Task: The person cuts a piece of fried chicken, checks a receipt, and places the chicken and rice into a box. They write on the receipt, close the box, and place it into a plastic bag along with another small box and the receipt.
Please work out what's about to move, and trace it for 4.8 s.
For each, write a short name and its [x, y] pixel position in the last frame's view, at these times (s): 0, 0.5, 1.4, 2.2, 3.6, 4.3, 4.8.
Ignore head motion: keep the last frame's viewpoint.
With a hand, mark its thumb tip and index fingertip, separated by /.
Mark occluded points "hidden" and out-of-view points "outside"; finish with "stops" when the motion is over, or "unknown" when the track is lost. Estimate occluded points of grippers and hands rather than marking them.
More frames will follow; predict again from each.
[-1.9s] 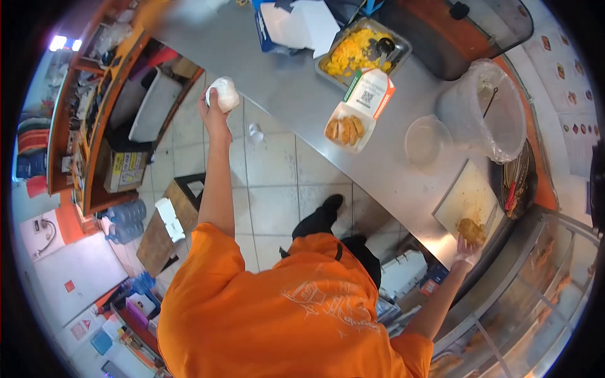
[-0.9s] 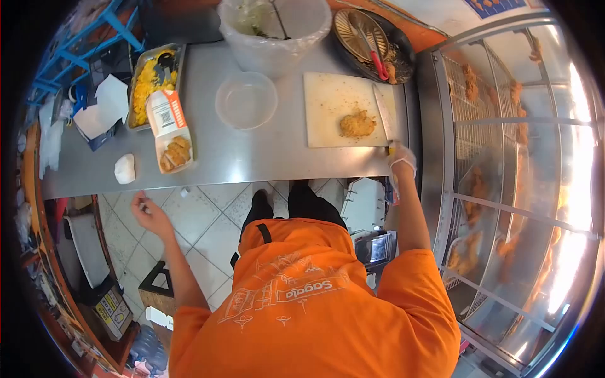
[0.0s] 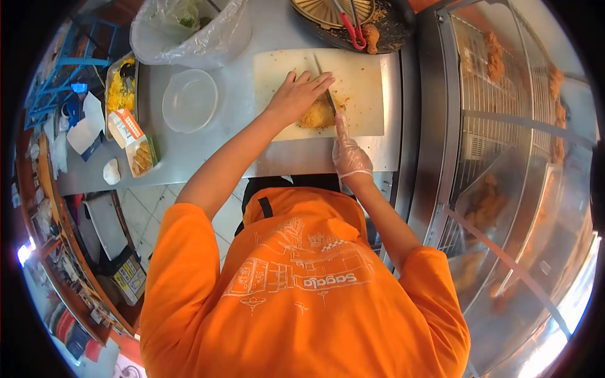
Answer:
yellow-handled knife: [329, 96] [318, 95] [291, 103] [366, 110] stops
paper receipt: hidden hidden hidden hidden [205, 305] [189, 236] [240, 203]
left hand: [304, 94]/[329, 76] [288, 84]/[314, 69] [257, 93]/[288, 72] [273, 252]/[270, 242] [204, 308]/[202, 303] [167, 244]/[167, 232] [233, 203]/[233, 195]
right hand: [340, 147]/[343, 114] [333, 143]/[331, 112] [309, 142]/[303, 114] [228, 181]/[225, 172] [254, 230]/[259, 227] [220, 235]/[222, 226] [257, 195]/[261, 182]

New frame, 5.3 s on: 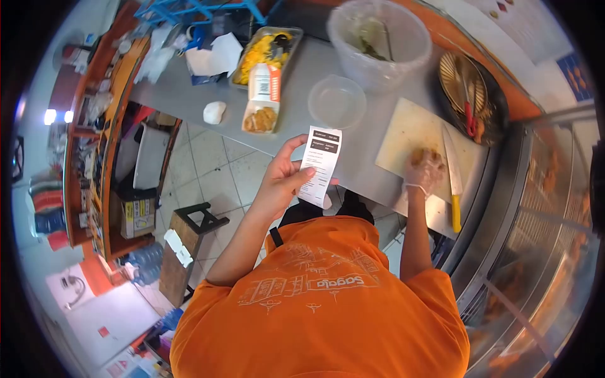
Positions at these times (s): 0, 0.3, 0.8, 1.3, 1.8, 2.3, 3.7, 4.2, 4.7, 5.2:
fried chicken cutlet: [426, 159] [438, 158] [305, 41] [206, 72] [201, 94] [195, 89] stops
paper receipt: [320, 166] [207, 160] [136, 158] [143, 131] [168, 88] [189, 70] [130, 86] [111, 110] [93, 147] [83, 164]
orange and blue Mang Katsu box: [212, 60] [212, 60] [212, 60] [212, 60] [199, 82] [202, 79] [185, 82] stops
left hand: [315, 172]/[310, 137] [206, 155]/[199, 121] [137, 157]/[134, 140] [140, 130]/[144, 123] [177, 90]/[176, 93] [194, 79]/[193, 82] [137, 93]/[136, 82] [123, 106]/[113, 107] [99, 144]/[92, 145] [89, 160]/[82, 162]
right hand: [411, 157]/[428, 148] [440, 146]/[448, 145] [294, 47]/[306, 31] [200, 75]/[205, 66] [200, 101]/[201, 89] [201, 77]/[205, 76] [184, 68]/[188, 64] [127, 100]/[132, 92] [101, 129]/[102, 127] [94, 141]/[93, 140]

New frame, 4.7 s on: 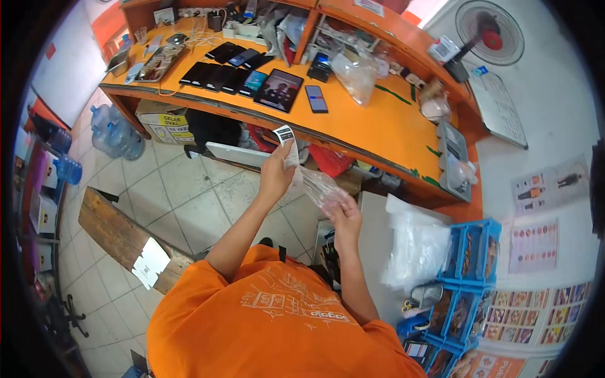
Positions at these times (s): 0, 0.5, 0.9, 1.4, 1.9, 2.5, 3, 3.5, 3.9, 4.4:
white wrapped rice ball: outside outside outside outside outside outside [371, 336] [378, 308] stops
fried chicken cutlet: [361, 367] [361, 367] [361, 367] [361, 367] [361, 367] [361, 367] [365, 343] [376, 317] [367, 326] [367, 326]
paper receipt: [287, 147] [243, 96] [260, 67] [285, 76] [350, 220] outside outside [355, 334] stops
orange and blue Mang Katsu box: [370, 360] [370, 360] [370, 360] [370, 360] [370, 360] [370, 360] [374, 337] [383, 311] [387, 318] [383, 316]
left hand: [293, 168]/[294, 140] [255, 120]/[250, 91] [269, 78]/[261, 58] [287, 77]/[284, 61] [342, 213]/[364, 210] [368, 344]/[362, 340] [374, 319]/[367, 314] [378, 294]/[372, 290] [385, 297]/[372, 297] [377, 291]/[368, 292]
right hand: [334, 202]/[336, 189] [299, 122]/[302, 119] [357, 46]/[359, 42] [321, 60]/[316, 61] [347, 226]/[348, 224] outside outside [360, 335]/[362, 332] [395, 338]/[388, 337] [401, 341]/[397, 341]

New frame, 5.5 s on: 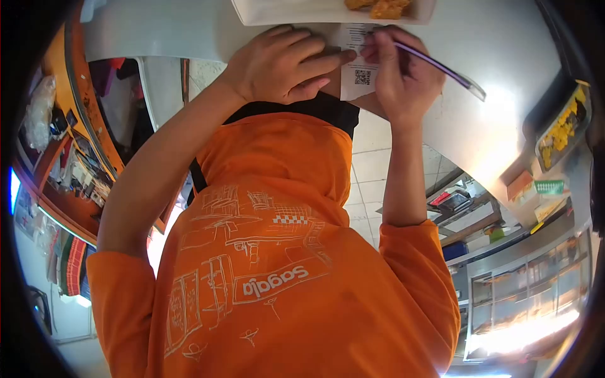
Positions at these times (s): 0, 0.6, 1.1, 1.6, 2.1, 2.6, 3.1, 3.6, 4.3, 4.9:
dark pen: [430, 62] [427, 49] [450, 62] [427, 35] stops
left hand: [319, 76]/[347, 57] [316, 80]/[340, 62] [327, 84]/[351, 49] [325, 71]/[340, 42] [323, 78]/[333, 49] [290, 82]/[277, 79] unknown
right hand: [380, 35]/[382, 35] [381, 31]/[380, 35] [454, 62]/[457, 41] unknown

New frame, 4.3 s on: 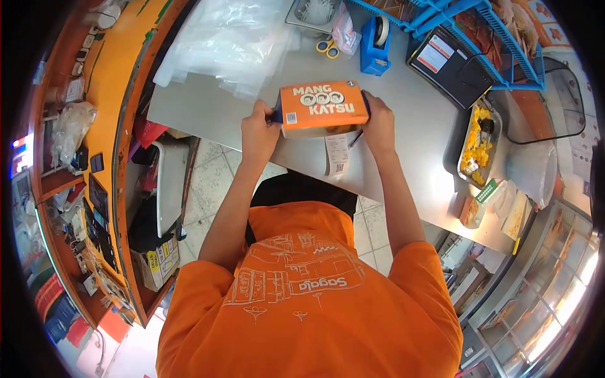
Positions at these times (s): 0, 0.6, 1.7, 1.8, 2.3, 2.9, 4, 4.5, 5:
orange and blue Mang Katsu box: [322, 107] [321, 112] [325, 112] [329, 112] [321, 114] [321, 123] [327, 109] [328, 109] [328, 104]
left hand: [276, 118]/[272, 108] [314, 141]/[297, 102] [321, 130]/[335, 99] [323, 127]/[332, 97] [280, 117]/[274, 109] [317, 132]/[310, 98] [317, 131]/[333, 110] [316, 132]/[319, 91] [308, 127]/[325, 89]
right hand: [365, 114]/[362, 92] [351, 127]/[352, 96] [350, 121]/[350, 103] [353, 112]/[365, 89] [365, 104]/[361, 92] [350, 125]/[343, 105] [375, 73]/[375, 77] [329, 122]/[323, 140] [325, 135]/[336, 136]

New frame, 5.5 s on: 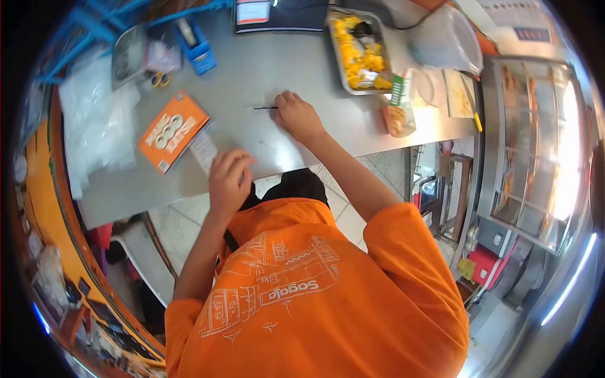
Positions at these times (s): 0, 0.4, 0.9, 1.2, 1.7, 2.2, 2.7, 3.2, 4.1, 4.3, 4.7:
small white box of chicken: [399, 110] [399, 110] [267, 142] [250, 149] [247, 150] [255, 125] [269, 123] [270, 134] [224, 102] [185, 118] [184, 127]
dark pen: [268, 108] [415, 114] [322, 91] [264, 42] [278, 49] [295, 72] stops
left hand: [245, 166]/[251, 160] [349, 159]/[353, 159] [258, 113]/[241, 103] [220, 120]/[209, 97] [209, 125]/[222, 100] [233, 88]/[247, 64] [237, 118]/[237, 101] [245, 149]/[244, 145] [222, 142]/[201, 90] [184, 157]/[158, 112] [186, 148]/[157, 115]
right hand: [285, 108]/[286, 107] [412, 116]/[410, 110] [320, 95]/[314, 84] [271, 50]/[262, 24] [280, 52]/[276, 29] [273, 85]/[261, 61] [283, 101]/[280, 115] [289, 139]/[293, 131] [238, 54]/[234, 53] [201, 47]/[203, 50] [213, 69]/[220, 72]

